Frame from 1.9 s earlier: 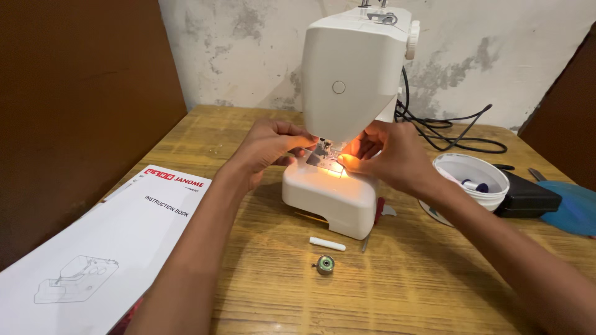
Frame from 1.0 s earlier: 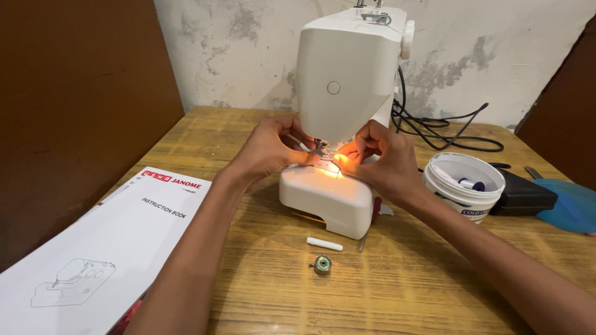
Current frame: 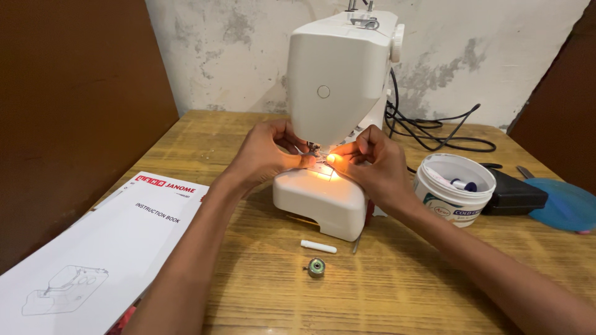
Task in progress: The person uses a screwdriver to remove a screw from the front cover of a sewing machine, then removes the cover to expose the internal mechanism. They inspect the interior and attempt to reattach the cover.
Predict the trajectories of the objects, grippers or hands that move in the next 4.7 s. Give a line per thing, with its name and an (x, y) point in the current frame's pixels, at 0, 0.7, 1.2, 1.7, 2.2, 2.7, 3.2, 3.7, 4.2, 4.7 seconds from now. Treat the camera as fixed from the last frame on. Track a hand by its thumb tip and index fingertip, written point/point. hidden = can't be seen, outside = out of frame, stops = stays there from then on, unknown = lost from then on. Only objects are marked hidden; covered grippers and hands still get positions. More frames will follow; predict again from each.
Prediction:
left hand: (313, 164)/(303, 149) (310, 159)/(303, 148) (309, 163)/(301, 149) (310, 163)/(303, 149) (310, 163)/(303, 150) (312, 161)/(301, 151) (311, 165)/(303, 162) (313, 165)/(304, 163) (305, 158)/(303, 155) (302, 151)/(298, 149)
right hand: (335, 160)/(363, 155) (330, 166)/(349, 153) (331, 166)/(355, 158) (332, 161)/(361, 161) (334, 163)/(365, 162) (343, 163)/(367, 162) (328, 166)/(340, 152) (326, 160)/(333, 148) (327, 164)/(337, 150) (330, 165)/(348, 167)

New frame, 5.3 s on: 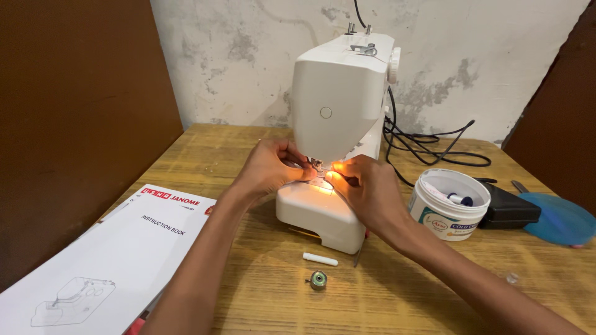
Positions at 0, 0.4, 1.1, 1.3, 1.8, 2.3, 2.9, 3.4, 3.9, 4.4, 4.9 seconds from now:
left hand: (312, 176)/(305, 165) (313, 177)/(304, 166) (313, 175)/(308, 165) (313, 175)/(306, 165) (313, 176)/(304, 166) (315, 176)/(313, 163) (317, 177)/(317, 161) (307, 157)/(305, 157) (308, 159)/(307, 161) (300, 153)/(308, 144) (311, 156)/(317, 153)
right hand: (329, 178)/(342, 171) (330, 178)/(342, 166) (333, 181)/(338, 170) (335, 179)/(339, 172) (333, 178)/(339, 168) (333, 178)/(343, 167) (344, 173)/(343, 162) (343, 176)/(344, 164) (340, 179)/(341, 166) (341, 138)/(332, 135) (328, 124)/(326, 116)

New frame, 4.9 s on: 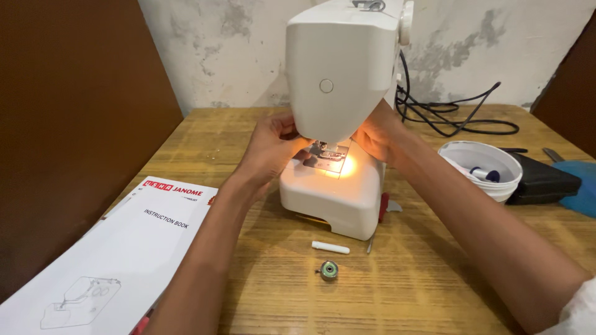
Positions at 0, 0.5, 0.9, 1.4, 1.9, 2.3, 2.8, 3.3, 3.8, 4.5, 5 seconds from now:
white sewing machine: (333, 111) (333, 111) (333, 111) (333, 111) (333, 111) (339, 102) (348, 102) (353, 97) (362, 101) stops
red-handled screwdriver: (379, 221) (379, 221) (379, 221) (379, 221) (379, 221) (386, 228) (420, 197) (427, 142) (362, 167) (344, 158) (334, 144)
left hand: (313, 136)/(320, 131) (315, 138)/(320, 133) (316, 139)/(317, 132) (312, 140)/(310, 133) (322, 181)/(316, 137) (318, 218)/(314, 139) (330, 218)/(310, 137) (346, 216)/(311, 132) (354, 180)/(317, 144) (347, 168)/(344, 174) (337, 147)/(340, 156)
right hand: (330, 98)/(328, 89) (328, 104)/(328, 95) (327, 104)/(323, 98) (359, 112)/(352, 108) (407, 220)/(399, 210) (407, 227)/(387, 218) (436, 203)/(422, 188) (434, 163)/(443, 141) (383, 196)/(391, 179) (429, 167)/(433, 159) (406, 208)/(398, 172)

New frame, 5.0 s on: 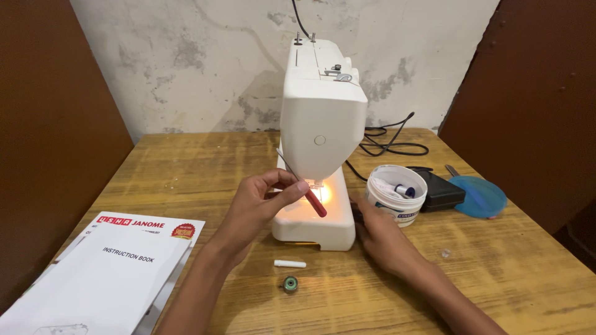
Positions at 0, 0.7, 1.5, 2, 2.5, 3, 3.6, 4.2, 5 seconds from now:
red-handled screwdriver: (304, 188) (303, 185) (297, 181) (266, 156) (257, 68) (280, 68) (276, 80) (274, 89) (274, 90)
white-handled seam ripper: hidden hidden (361, 218) (385, 164) (341, 104) (341, 125) (340, 130) (330, 139) (335, 131)
left hand: (304, 187)/(305, 191) (302, 184)/(303, 189) (293, 180)/(298, 185) (260, 151)/(272, 151) (309, 98)/(275, 67) (323, 128)/(305, 74) (315, 148)/(298, 74) stops
right hand: (355, 224)/(346, 196) (367, 226)/(348, 205) (368, 228)/(365, 213) (384, 175)/(386, 165) (337, 123)/(351, 87) (349, 142)/(371, 123) (350, 139)/(373, 132) (342, 148)/(357, 144) (347, 140)/(357, 136)

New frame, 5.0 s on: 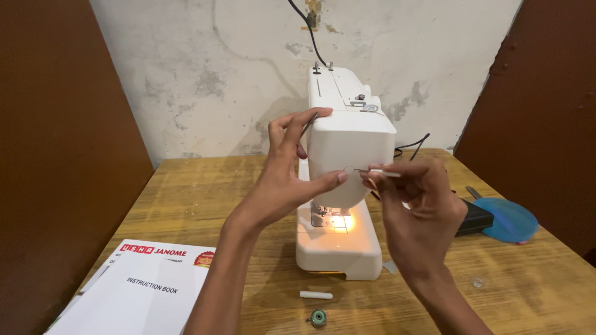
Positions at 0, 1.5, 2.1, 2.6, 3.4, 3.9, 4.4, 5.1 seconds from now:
white-handled seam ripper: (378, 172) (381, 162) (377, 173) (380, 173) (375, 176) (373, 175) (376, 188) (366, 190)
right hand: (378, 172)/(389, 168) (381, 160)/(388, 161) (382, 181)/(386, 172) (382, 177)/(384, 169) (376, 176)/(381, 176) (371, 173)/(378, 192) (373, 192)/(378, 183) (366, 199)/(374, 189)

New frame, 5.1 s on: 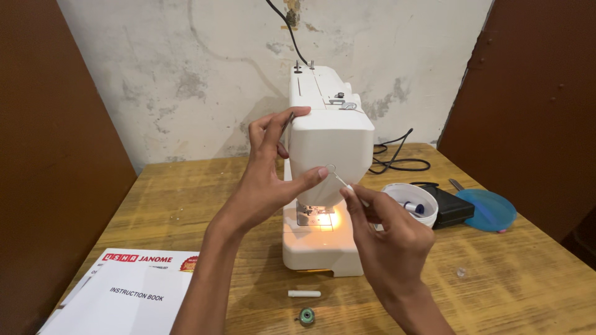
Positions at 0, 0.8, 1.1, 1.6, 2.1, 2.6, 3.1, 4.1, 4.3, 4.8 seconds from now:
red-handled screwdriver: (286, 126) (285, 130) (285, 129) (321, 186) (337, 188) (323, 204) (321, 222) (317, 214) stops
left hand: (327, 176)/(304, 109) (327, 179)/(305, 110) (327, 177)/(306, 105) (331, 183)/(343, 164) (325, 179)/(340, 161) (339, 181)/(337, 157) (332, 181)/(332, 165) (330, 182)/(329, 169) (331, 180)/(327, 171) (332, 185)/(335, 168)
right hand: (348, 195)/(355, 186) (350, 189)/(345, 191) (354, 185)/(341, 199) (360, 185)/(345, 200) (359, 189)/(343, 199) (354, 193)/(349, 194) (355, 190)/(361, 181) (356, 183)/(366, 180) (355, 187)/(366, 182) (351, 186)/(362, 191)

